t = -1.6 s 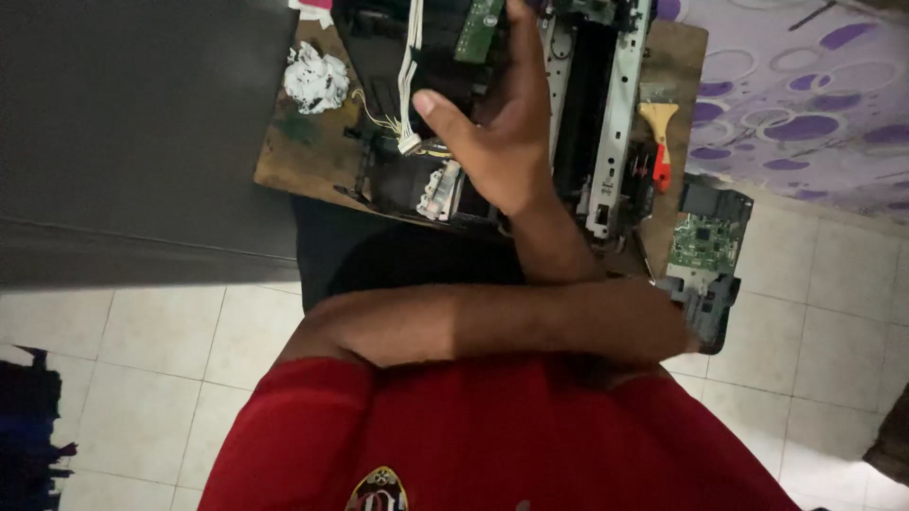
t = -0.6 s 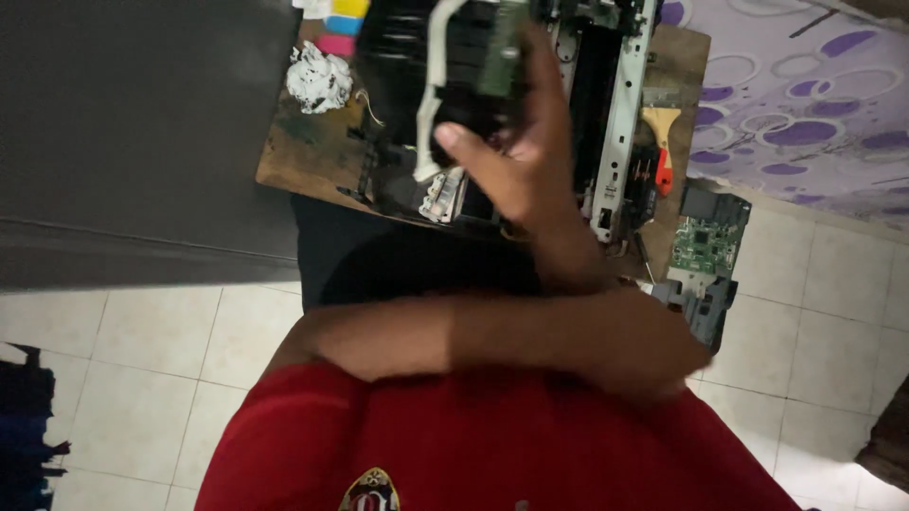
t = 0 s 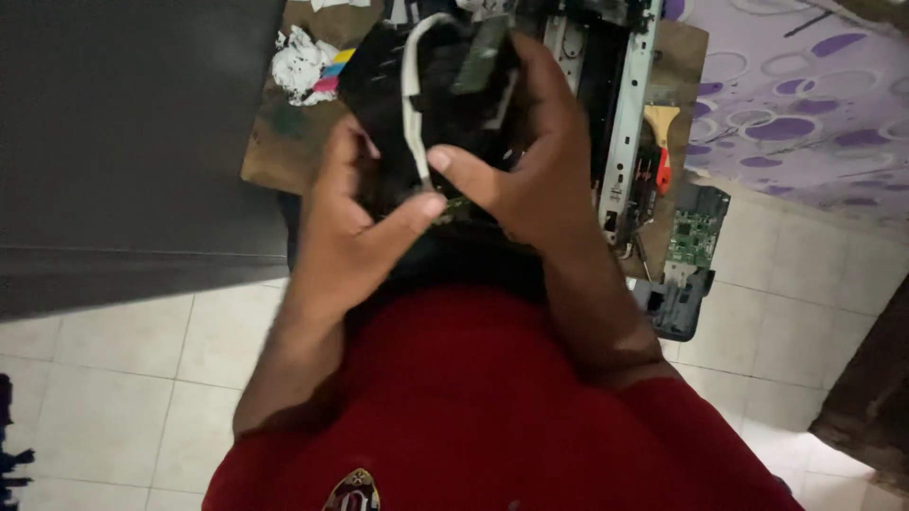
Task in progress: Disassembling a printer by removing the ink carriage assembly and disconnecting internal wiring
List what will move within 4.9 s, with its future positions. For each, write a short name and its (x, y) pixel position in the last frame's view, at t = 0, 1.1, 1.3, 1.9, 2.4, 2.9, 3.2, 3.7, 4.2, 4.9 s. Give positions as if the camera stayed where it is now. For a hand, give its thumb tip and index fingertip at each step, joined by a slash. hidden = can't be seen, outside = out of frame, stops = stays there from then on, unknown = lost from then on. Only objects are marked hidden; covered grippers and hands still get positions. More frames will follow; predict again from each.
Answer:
black ink carriage assembly: (426, 106) (320, 129) (310, 125) (329, 119) (406, 131) (416, 136) (416, 135) (409, 130) (412, 132) (415, 135)
translucent ink damper unit: (445, 194) (445, 194) (440, 191) (477, 178) (525, 153) (511, 156) (506, 145) (501, 148) (501, 148) (512, 144)
left hand: (432, 192)/(397, 126) (280, 176)/(282, 121) (271, 177)/(275, 129) (283, 144)/(294, 78) (373, 132)/(372, 81) (404, 144)/(395, 112) (407, 144)/(400, 115) (401, 135)/(394, 112) (407, 138)/(399, 119) (405, 140)/(396, 102)
right hand: (438, 143)/(489, 40) (418, 236)/(458, 155) (431, 228)/(443, 163) (485, 176)/(509, 102) (566, 110)/(549, 71) (537, 126)/(550, 69) (523, 128)/(550, 65) (519, 140)/(553, 66) (520, 139)/(551, 67) (525, 156)/(560, 67)

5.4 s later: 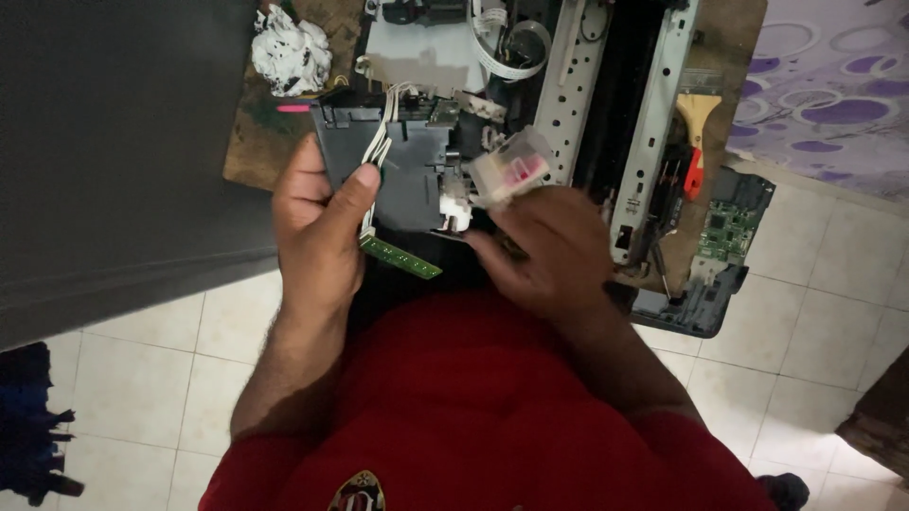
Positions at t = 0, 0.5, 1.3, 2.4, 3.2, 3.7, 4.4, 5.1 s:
black ink carriage assembly: (384, 162) (394, 163) (395, 165) (467, 140) (460, 141) (392, 121) (350, 194) (348, 181)
translucent ink damper unit: (501, 172) (495, 160) (496, 163) (557, 141) (533, 121) (496, 116) (444, 182) (437, 172)
left hand: (374, 163)/(366, 141) (386, 166)/(374, 141) (369, 165)/(364, 120) (448, 245)/(463, 207) (431, 249)/(458, 191) (377, 195)/(381, 190) (372, 227)/(343, 213) (384, 217)/(331, 201)
right hand: (467, 238)/(484, 209) (451, 224)/(469, 220) (456, 223)/(466, 210) (517, 210)/(543, 185) (508, 187)/(532, 189) (486, 187)/(476, 159) (441, 251)/(417, 226) (427, 252)/(407, 211)

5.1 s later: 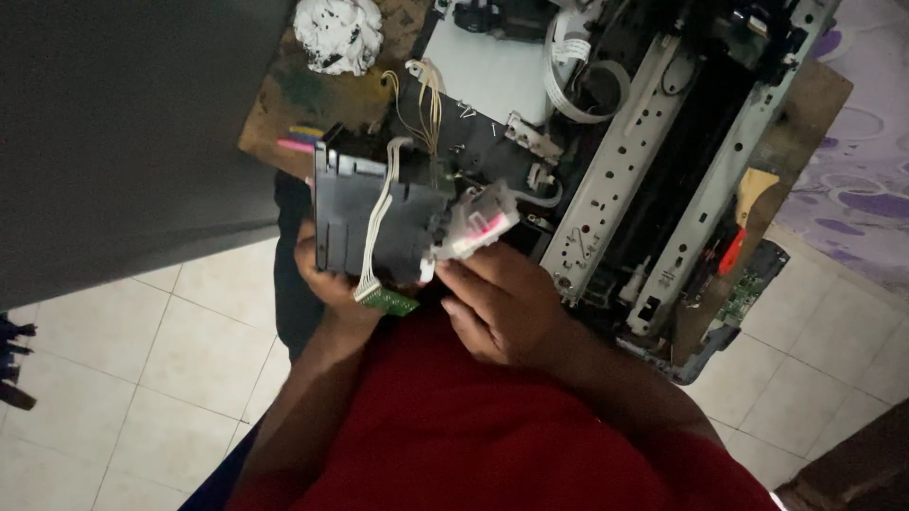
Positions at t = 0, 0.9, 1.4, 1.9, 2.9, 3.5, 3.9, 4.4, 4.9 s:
black ink carriage assembly: (376, 210) (388, 195) (392, 184) (391, 181) (386, 124) (381, 139) (376, 143) (376, 140) (372, 148)
translucent ink damper unit: (476, 224) (487, 220) (497, 209) (492, 213) (487, 167) (483, 175) (481, 175) (482, 171) (478, 178)
small metal screw: hidden hidden hidden hidden (534, 262) (421, 225) stops
left hand: (407, 255)/(352, 221) (434, 262)/(350, 207) (436, 261)/(352, 203) (432, 264)/(362, 201) (425, 207)/(308, 152) (423, 216)/(341, 159) (415, 212)/(334, 155) (416, 212)/(327, 153) (422, 219)/(334, 162)
right hand: (445, 305)/(435, 263) (535, 161)/(526, 138) (487, 135)/(489, 128) (489, 140)/(497, 132) (533, 260)/(538, 260) (422, 228)/(422, 211) (425, 220)/(420, 228) (428, 220)/(429, 225) (424, 223)/(422, 232)

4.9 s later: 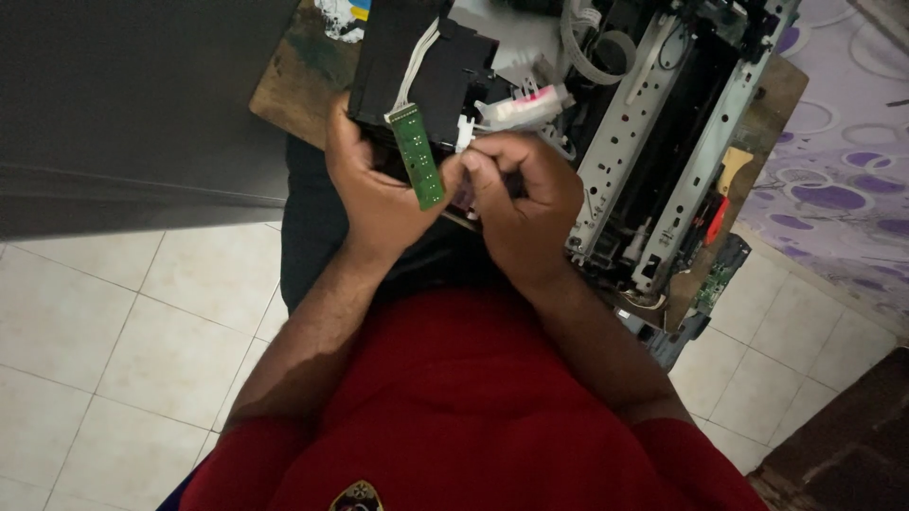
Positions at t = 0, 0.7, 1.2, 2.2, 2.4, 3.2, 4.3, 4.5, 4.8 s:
black ink carriage assembly: (420, 78) (417, 77) (419, 77) (403, 69) (402, 68) (418, 69) stops
translucent ink damper unit: (520, 109) (515, 112) (514, 118) (497, 112) (495, 110) (510, 112) stops
black and red multi-bit screwdriver: (697, 230) (697, 230) (697, 230) (697, 230) (706, 235) (751, 310) (690, 254) (669, 232) (652, 217)
left hand: (464, 152)/(381, 92) (452, 152)/(380, 98) (454, 160)/(350, 99) (441, 153)/(335, 108) (443, 152)/(332, 112) (453, 146)/(346, 90) (451, 158)/(374, 102) stops
right hand: (470, 150)/(469, 158) (467, 157)/(466, 157) (510, 193)/(514, 178) (687, 254)/(708, 226) (689, 266)/(700, 239) (709, 344)/(727, 277) (651, 281)/(702, 215) (634, 251)/(675, 187) (623, 229)/(660, 173)

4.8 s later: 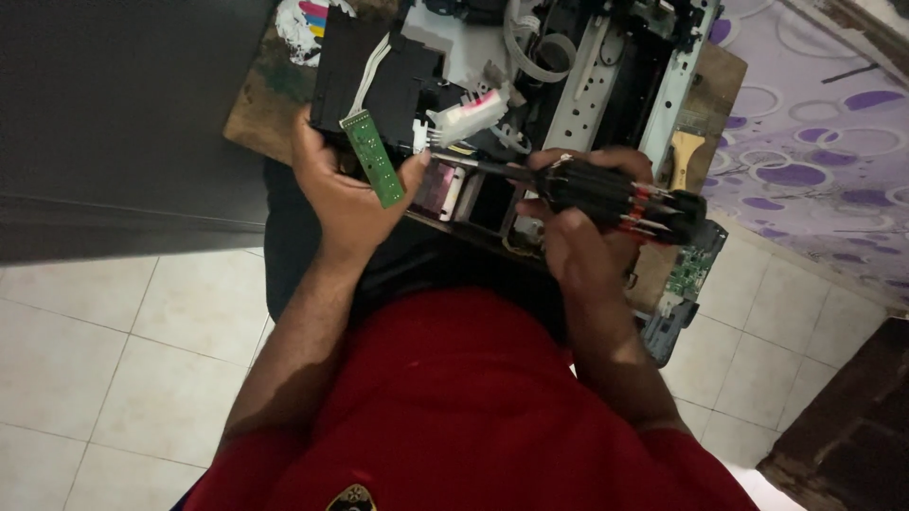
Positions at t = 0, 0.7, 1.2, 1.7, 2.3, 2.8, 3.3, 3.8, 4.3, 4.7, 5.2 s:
black and red multi-bit screwdriver: (599, 196) (593, 189) (590, 183) (592, 168) (599, 165) (595, 169) (586, 162) (586, 172) (590, 170) (523, 207) (570, 204)
left hand: (414, 158)/(338, 114) (413, 159)/(338, 112) (412, 158)/(338, 114) (411, 161)/(333, 116) (412, 157)/(336, 112) (412, 153)/(307, 109) (413, 152)/(306, 101) (410, 162)/(329, 111) (410, 162)/(327, 109) (410, 157)/(332, 113) (415, 158)/(335, 116)
right hand: (573, 208)/(601, 154) (566, 200)/(591, 146) (567, 195)/(590, 140) (603, 191)/(583, 141) (578, 190)/(672, 123) (587, 189)/(654, 155) (601, 190)/(662, 131) (594, 200)/(637, 152) (607, 199)/(654, 124) (540, 191)/(566, 168) (588, 207)/(617, 167)

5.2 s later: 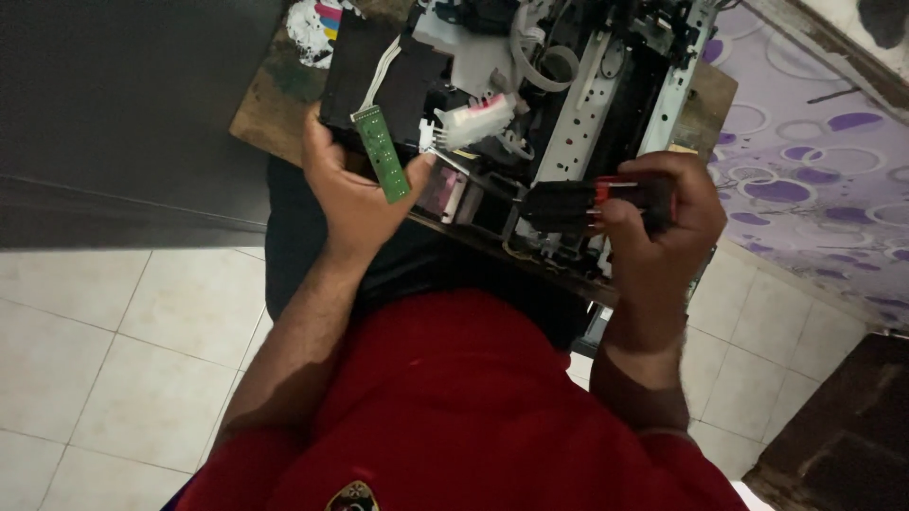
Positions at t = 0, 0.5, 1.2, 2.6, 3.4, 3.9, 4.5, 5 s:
black and red multi-bit screwdriver: (575, 206) (600, 178) (587, 193) (587, 176) (587, 175) (591, 174) (579, 187) (556, 201)
left hand: (424, 159)/(348, 115) (422, 155)/(322, 104) (424, 151)/(331, 96) (427, 152)/(329, 96) (422, 154)/(322, 103) (424, 152)/(330, 97) (425, 151)/(329, 96) (429, 152)/(355, 100)
right hand: (594, 208)/(620, 172) (657, 185)/(660, 155) (622, 194)/(646, 174) (613, 201)/(621, 171) (619, 190)/(623, 168) (618, 193)/(642, 143) (594, 213)/(626, 162) (554, 254)/(541, 165)

